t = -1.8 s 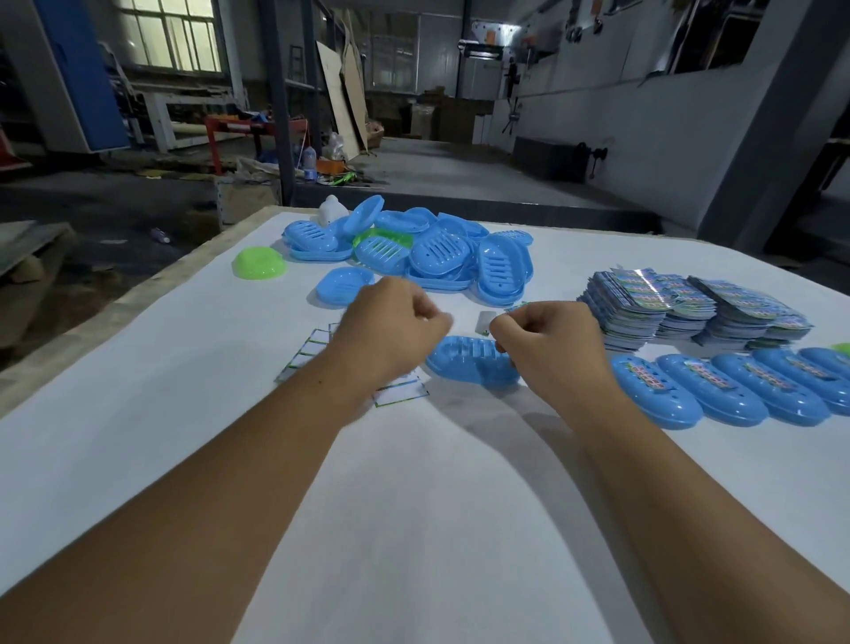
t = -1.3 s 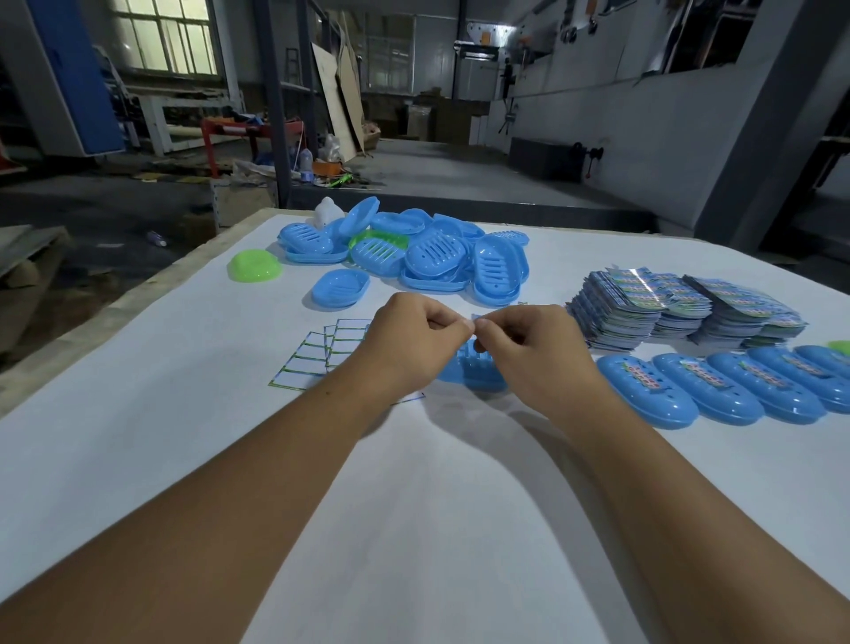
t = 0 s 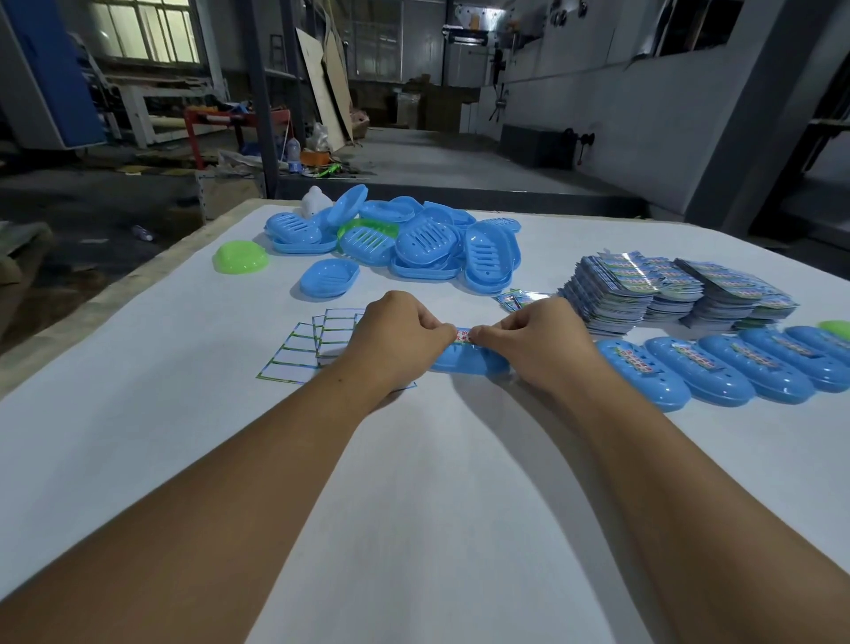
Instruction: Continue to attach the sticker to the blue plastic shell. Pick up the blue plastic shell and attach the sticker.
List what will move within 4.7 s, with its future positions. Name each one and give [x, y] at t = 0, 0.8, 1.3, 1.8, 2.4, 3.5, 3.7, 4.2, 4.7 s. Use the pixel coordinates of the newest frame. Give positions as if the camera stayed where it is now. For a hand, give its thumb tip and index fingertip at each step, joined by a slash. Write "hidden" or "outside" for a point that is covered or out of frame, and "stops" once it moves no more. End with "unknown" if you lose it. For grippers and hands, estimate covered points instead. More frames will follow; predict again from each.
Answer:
blue plastic shell: [467, 356] [469, 359] [463, 350] [595, 389] hidden [646, 374] stops
blue plastic shell: [328, 277] [328, 277] [328, 277] [328, 277] [323, 267] [446, 305] [449, 319] [449, 344] [454, 349]
mostly empty sticker sheet: [340, 329] [340, 329] [340, 329] [340, 329] [340, 329] [340, 329] [340, 329] [378, 341] [409, 288]
small colorful sticker: [462, 337] [467, 341] [470, 344] hidden hidden [646, 361] stops
small colorful sticker: hidden hidden hidden hidden [379, 357] [379, 357] [379, 357] [381, 360] [411, 328]
left hand: [450, 324]/[439, 341] [459, 319]/[437, 321] [431, 297]/[428, 292] [428, 303]/[423, 297] [360, 286]/[356, 274] [403, 276]/[415, 289] [387, 279]/[390, 310] [395, 344]/[355, 299] [423, 301]/[411, 298]
right hand: [469, 328]/[488, 352] [467, 327]/[497, 342] [435, 366]/[434, 326] [557, 364]/[585, 363] [551, 341]/[533, 319] [434, 337]/[440, 276] [438, 344]/[444, 292] [442, 362]/[446, 319] [435, 326]/[445, 295]

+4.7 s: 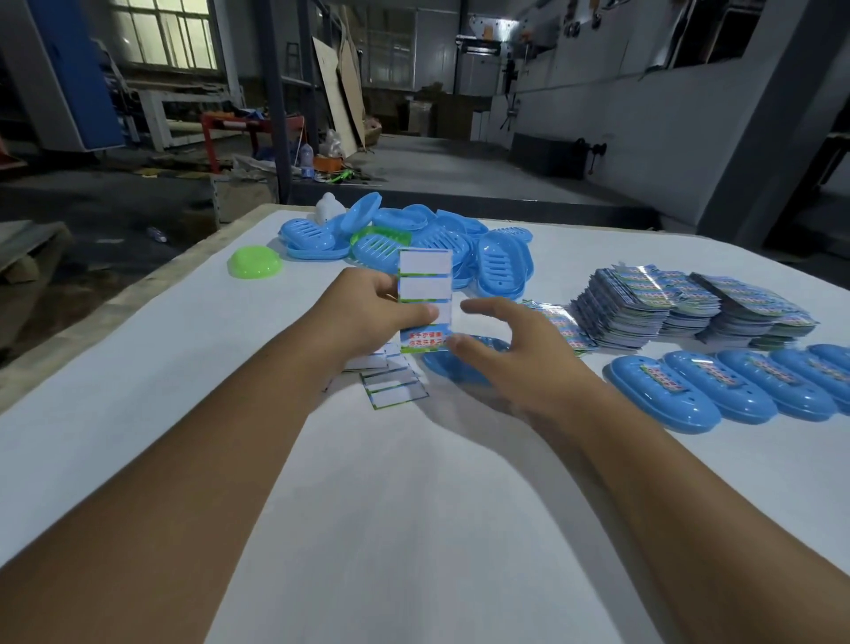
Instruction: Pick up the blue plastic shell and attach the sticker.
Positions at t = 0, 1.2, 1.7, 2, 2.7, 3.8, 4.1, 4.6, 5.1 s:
mostly empty sticker sheet: [425, 299] [459, 283] [467, 289] [458, 288] [448, 294] [346, 335] stops
small colorful sticker: [425, 339] [459, 318] [463, 325] [466, 327] [467, 326] [477, 315] [480, 318] [471, 310] [476, 334]
left hand: [437, 311]/[426, 308] [438, 314]/[429, 281] [454, 321]/[446, 292] [459, 322]/[453, 300] [430, 312]/[414, 305] [471, 313]/[462, 327] [471, 314]/[478, 326] [461, 292]/[457, 306] [461, 322]/[454, 339]
right hand: [449, 336]/[459, 305] [476, 312]/[481, 297] [468, 324]/[466, 341] [478, 333]/[481, 349] [489, 329]/[497, 351] [487, 318]/[501, 342] [483, 320]/[492, 341] [480, 307]/[488, 336] [489, 326]/[510, 359]

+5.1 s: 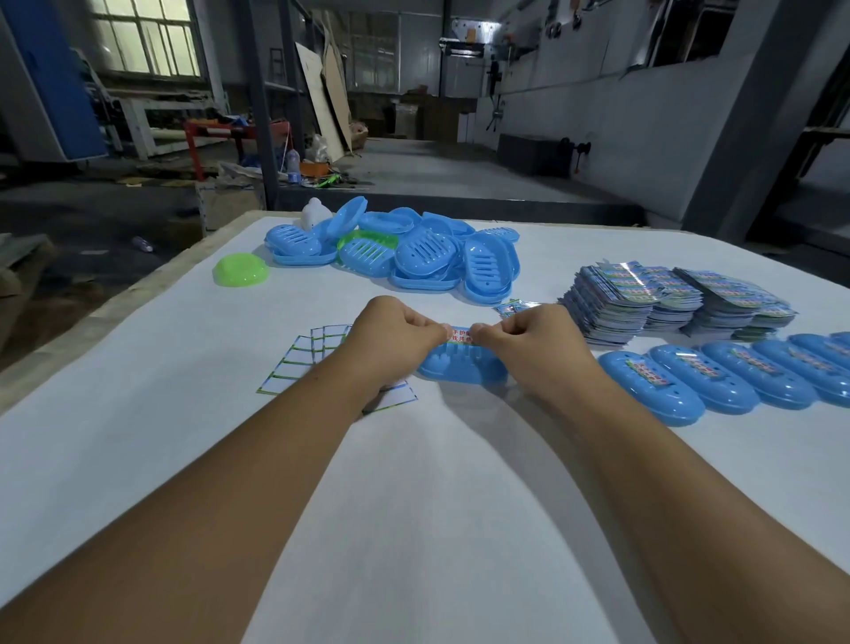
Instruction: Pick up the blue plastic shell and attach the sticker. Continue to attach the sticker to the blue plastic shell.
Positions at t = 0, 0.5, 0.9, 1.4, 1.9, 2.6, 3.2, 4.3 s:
blue plastic shell: [462, 361] [463, 363] [466, 369] [461, 360] [577, 399] [660, 389] stops
blue plastic shell: [487, 266] [487, 266] [487, 266] [487, 266] [487, 266] [487, 266] [496, 259] [466, 311]
small colorful sticker: [460, 336] [457, 347] [459, 348] [461, 349] [538, 360] [653, 377] stops
left hand: [448, 324]/[441, 341] [442, 336]/[436, 355] [452, 330]/[429, 334] [419, 311]/[421, 315] [420, 311]/[422, 318] [431, 327]/[431, 331] [490, 294]/[486, 289] [405, 305]/[416, 314]
right hand: [475, 327]/[497, 359] [474, 336]/[487, 363] [460, 338]/[494, 358] [448, 357]/[429, 318] [527, 378]/[561, 378] [591, 358]/[574, 335] [537, 321]/[523, 317] [458, 341]/[465, 297]

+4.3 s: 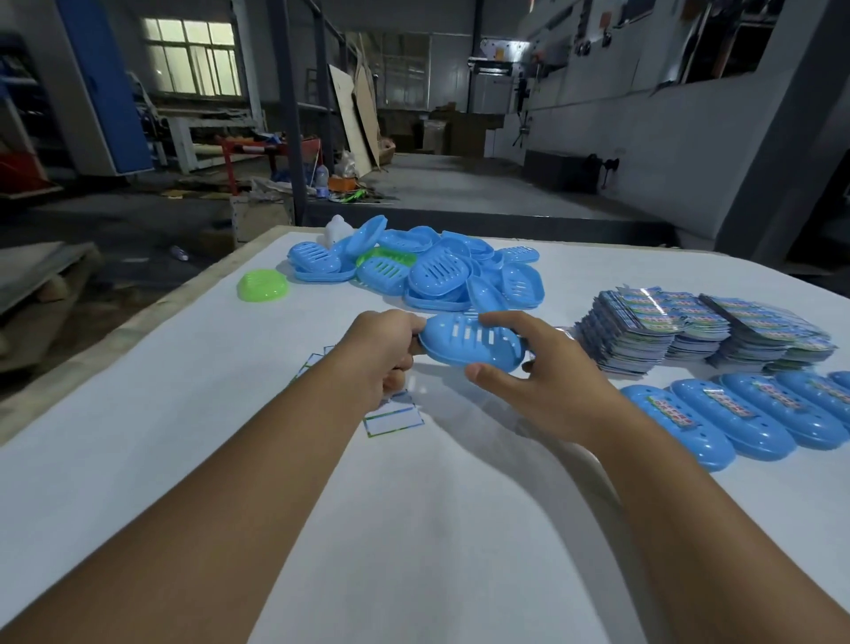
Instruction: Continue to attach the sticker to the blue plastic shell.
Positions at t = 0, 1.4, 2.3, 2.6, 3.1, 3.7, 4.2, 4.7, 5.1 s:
blue plastic shell: [471, 341] [440, 399] stops
colorful sticker sheet: hidden [550, 345] [482, 357] [483, 366] [480, 373] [485, 383] [486, 381] [474, 375] [411, 369]
small colorful sticker: hidden hidden [486, 318] [478, 326] [475, 333] [475, 338] [473, 336] [473, 334] [501, 345]
left hand: [417, 327]/[428, 336] [456, 333]/[447, 344] [466, 331]/[464, 354] [447, 320]/[446, 345] [459, 323]/[458, 348] [468, 331]/[469, 350] [467, 330]/[466, 353] [465, 324]/[459, 345] [391, 319]/[382, 344]
right hand: [468, 367]/[477, 321] [577, 349]/[584, 371] [505, 315]/[531, 313] [499, 315]/[523, 319] [481, 331]/[486, 348] [484, 340]/[481, 369] [485, 334]/[488, 362] [492, 332]/[499, 364] [515, 341]/[527, 368]

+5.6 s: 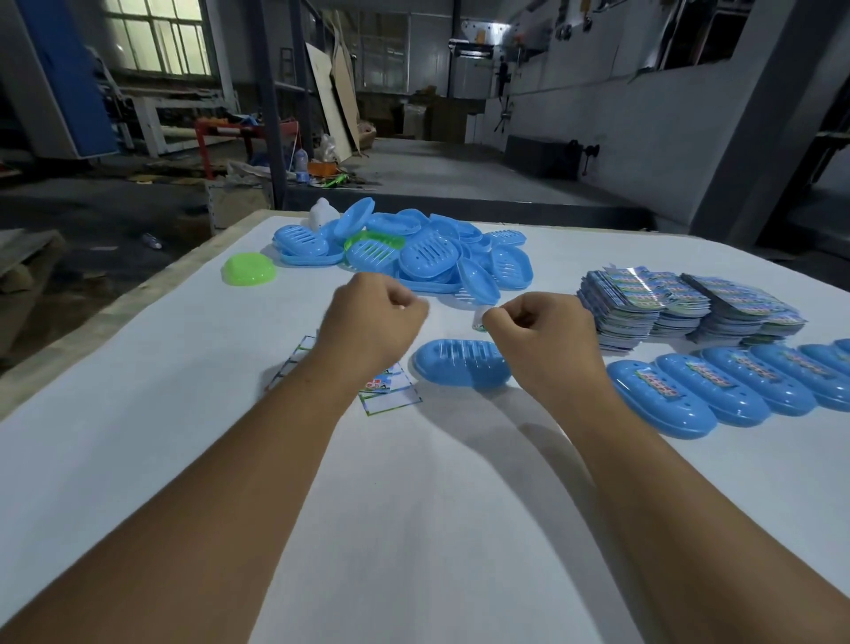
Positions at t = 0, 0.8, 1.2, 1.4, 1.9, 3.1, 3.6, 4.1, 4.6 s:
blue plastic shell: [461, 363] [461, 363] [461, 363] [461, 363] [469, 367] [475, 370] [473, 361] [607, 410] hidden
small colorful sticker: [481, 320] [471, 313] [475, 318] [473, 324] [465, 349] hidden [487, 355] hidden hidden
left hand: [419, 299]/[411, 315] [471, 302]/[464, 322] [466, 307]/[457, 324] [458, 314]/[443, 336] [448, 343]/[436, 364] [455, 327]/[423, 329] [421, 327]/[406, 334] [426, 337]/[413, 340] [427, 340]/[416, 342]
right hand: [496, 315]/[505, 341] [472, 307]/[476, 343] [493, 314]/[505, 342] [497, 321]/[513, 352] [482, 344]/[495, 367] [477, 337]/[505, 352] [466, 365]/[461, 327] [574, 384]/[611, 383] [574, 372]/[557, 352]

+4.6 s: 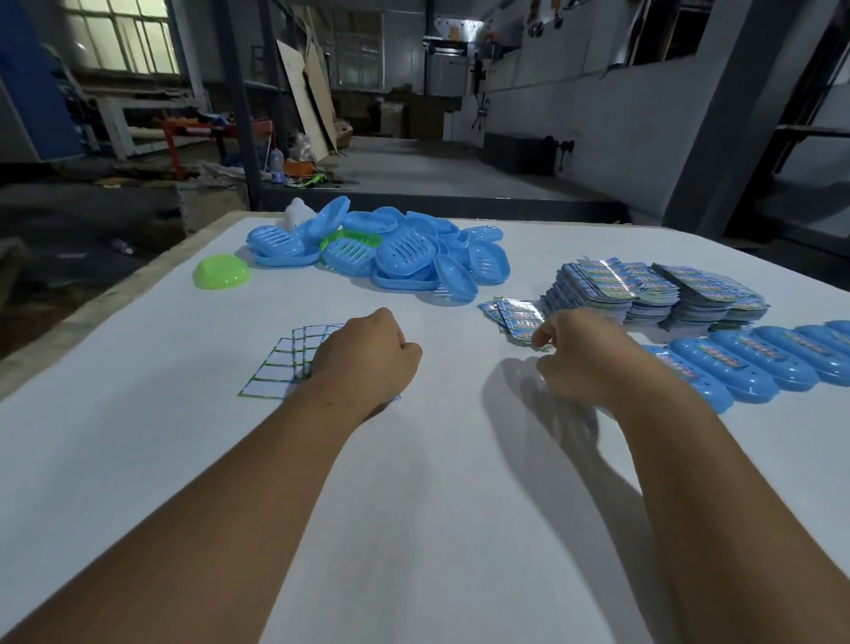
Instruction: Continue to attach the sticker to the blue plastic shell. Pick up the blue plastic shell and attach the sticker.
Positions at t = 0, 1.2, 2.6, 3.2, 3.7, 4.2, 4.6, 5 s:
blue plastic shell: [454, 277] [447, 274] [449, 354] stops
colorful sticker sheet: [316, 348] [316, 348] [355, 363] [369, 328] [383, 305] [444, 318] [443, 321] [444, 325]
left hand: [404, 339]/[394, 341] [360, 324]/[338, 313] [357, 344]/[331, 329] [374, 304]/[353, 291] [390, 287]/[370, 285] [411, 300]/[414, 282] [415, 303]/[410, 279] [426, 307]/[409, 278]
right hand: [550, 364]/[533, 345] [438, 320]/[444, 338] [463, 332]/[473, 319] [459, 313]/[461, 302] [443, 306]/[446, 295] [451, 298]/[455, 289] [450, 297]/[453, 284] [443, 307]/[454, 318]

